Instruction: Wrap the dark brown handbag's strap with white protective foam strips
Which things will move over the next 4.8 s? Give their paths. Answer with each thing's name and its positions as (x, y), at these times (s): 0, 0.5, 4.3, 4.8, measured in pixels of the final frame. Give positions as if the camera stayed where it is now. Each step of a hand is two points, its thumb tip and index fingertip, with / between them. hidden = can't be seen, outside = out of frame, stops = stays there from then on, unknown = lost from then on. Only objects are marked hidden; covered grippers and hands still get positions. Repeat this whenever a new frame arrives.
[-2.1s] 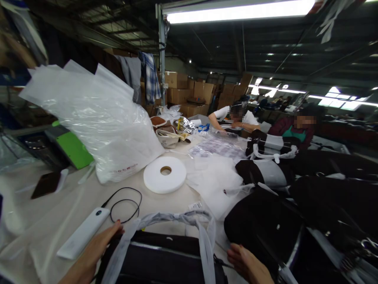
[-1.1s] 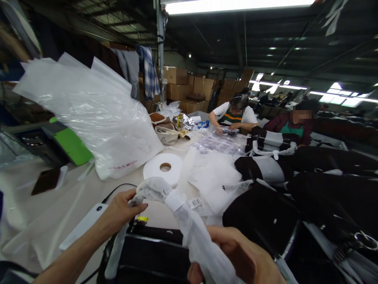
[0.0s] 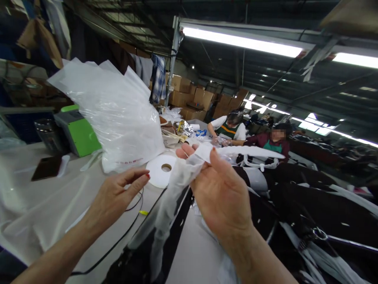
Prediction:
dark brown handbag: (155, 241) (173, 226) hidden (171, 224)
left hand: (149, 176)/(149, 175) (141, 210)/(142, 208) unknown
right hand: (213, 149)/(202, 148) (190, 181)/(194, 165) unknown

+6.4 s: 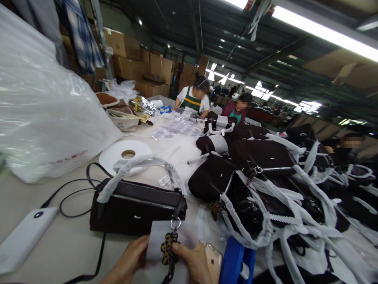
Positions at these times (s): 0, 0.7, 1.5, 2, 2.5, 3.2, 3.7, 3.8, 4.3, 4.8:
white foam sheet: (170, 248) (175, 248) (175, 245) (179, 254) (178, 253) (173, 246) (173, 245) (174, 245) (173, 245) (170, 247)
left hand: (156, 240)/(160, 241) (174, 234)/(179, 235) (178, 234)/(176, 235) (179, 232)/(179, 232) (180, 236)/(180, 237) (175, 229)/(177, 232) (182, 227)/(179, 235) (181, 226)/(178, 233) (180, 227)/(177, 234) (171, 236)/(173, 233)

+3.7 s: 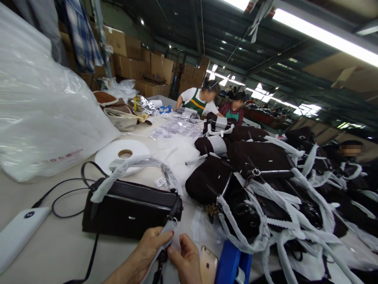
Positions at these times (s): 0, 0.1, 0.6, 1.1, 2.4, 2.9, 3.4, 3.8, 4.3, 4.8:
white foam sheet: (167, 248) (168, 248) (166, 249) (164, 251) (159, 249) (159, 249) (166, 244) (167, 250) (164, 254) (164, 261)
left hand: (176, 231)/(173, 238) (175, 229)/(172, 236) (174, 230)/(171, 237) (165, 239)/(167, 235) (168, 230)/(169, 236) (170, 231)/(171, 235) (166, 238)/(173, 232) (164, 243)/(171, 230) (157, 245)/(164, 227) (165, 239)/(169, 241)
right hand: (168, 250)/(172, 251) (171, 248)/(172, 247) (169, 253)/(166, 237) (167, 256)/(167, 235) outside unknown

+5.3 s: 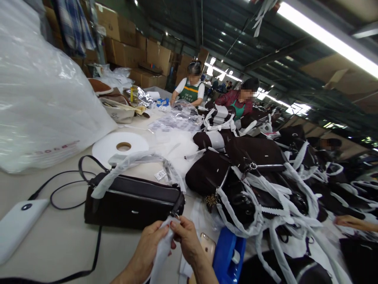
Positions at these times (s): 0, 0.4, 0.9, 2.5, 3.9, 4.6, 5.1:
white foam sheet: (163, 251) (166, 248) (157, 259) (151, 261) hidden hidden (156, 252)
left hand: (171, 225)/(173, 228) (167, 220)/(173, 231) (166, 251)/(164, 254) outside/(158, 253) unknown
right hand: (171, 223)/(171, 227) (172, 225)/(170, 225) (170, 232)/(168, 228) (150, 263)/(164, 236) unknown

